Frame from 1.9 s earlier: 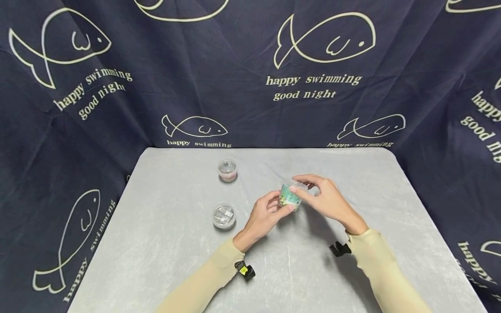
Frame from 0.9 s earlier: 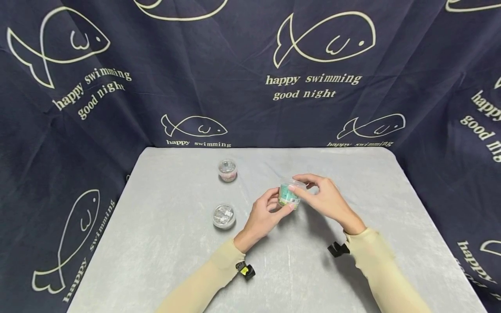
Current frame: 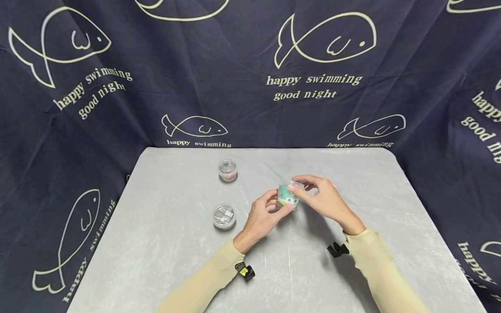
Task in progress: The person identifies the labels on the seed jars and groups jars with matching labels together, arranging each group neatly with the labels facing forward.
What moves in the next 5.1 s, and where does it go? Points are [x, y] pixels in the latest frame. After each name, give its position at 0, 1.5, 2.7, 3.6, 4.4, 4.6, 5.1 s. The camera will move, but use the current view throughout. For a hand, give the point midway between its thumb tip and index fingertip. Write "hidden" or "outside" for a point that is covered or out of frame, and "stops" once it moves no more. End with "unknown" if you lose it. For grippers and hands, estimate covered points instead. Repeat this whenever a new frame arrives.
clear seed jar with green label: [289, 195] [283, 201] [265, 206] [259, 210] [251, 213] stops
left hand: [293, 199] [289, 208] [262, 211] [255, 211] [251, 213] stops
right hand: [296, 184] [290, 194] [272, 205] [264, 210] [257, 213] stops

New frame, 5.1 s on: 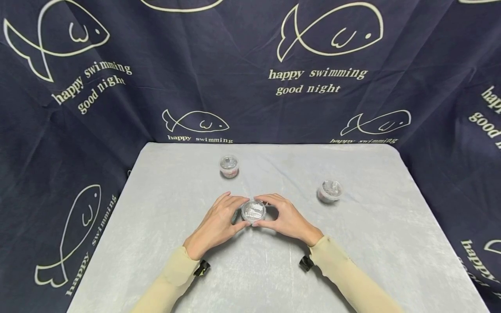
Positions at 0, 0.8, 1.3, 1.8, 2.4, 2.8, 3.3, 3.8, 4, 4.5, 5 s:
left hand: [253, 212] [253, 213] [250, 210] [268, 214] [304, 209] [310, 201] [318, 195] [320, 191] stops
right hand: [259, 213] [260, 213] [263, 209] [278, 203] [298, 197] [313, 190] [325, 183] [330, 182] [330, 183] stops

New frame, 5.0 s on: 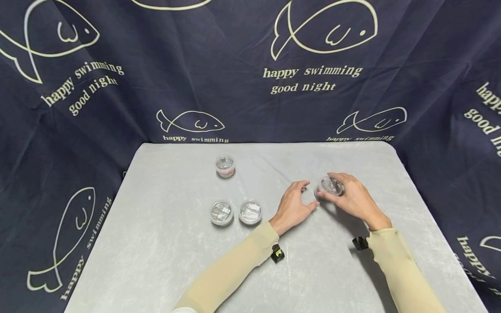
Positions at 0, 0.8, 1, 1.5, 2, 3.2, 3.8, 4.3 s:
clear seed jar with red label: [329, 187] [327, 186] [326, 186] [321, 186] [319, 187] stops

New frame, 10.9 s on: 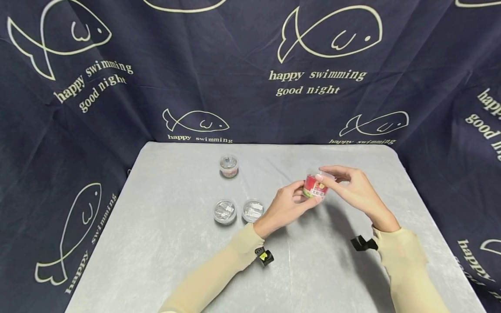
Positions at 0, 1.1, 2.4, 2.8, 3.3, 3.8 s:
clear seed jar with red label: [316, 185] [309, 175] [271, 161] [265, 160] [260, 158] [257, 157]
left hand: [323, 192] [312, 182] [275, 166] [267, 164] [261, 163] [258, 162]
right hand: [323, 173] [316, 166] [282, 158] [274, 156] [267, 154] [264, 153]

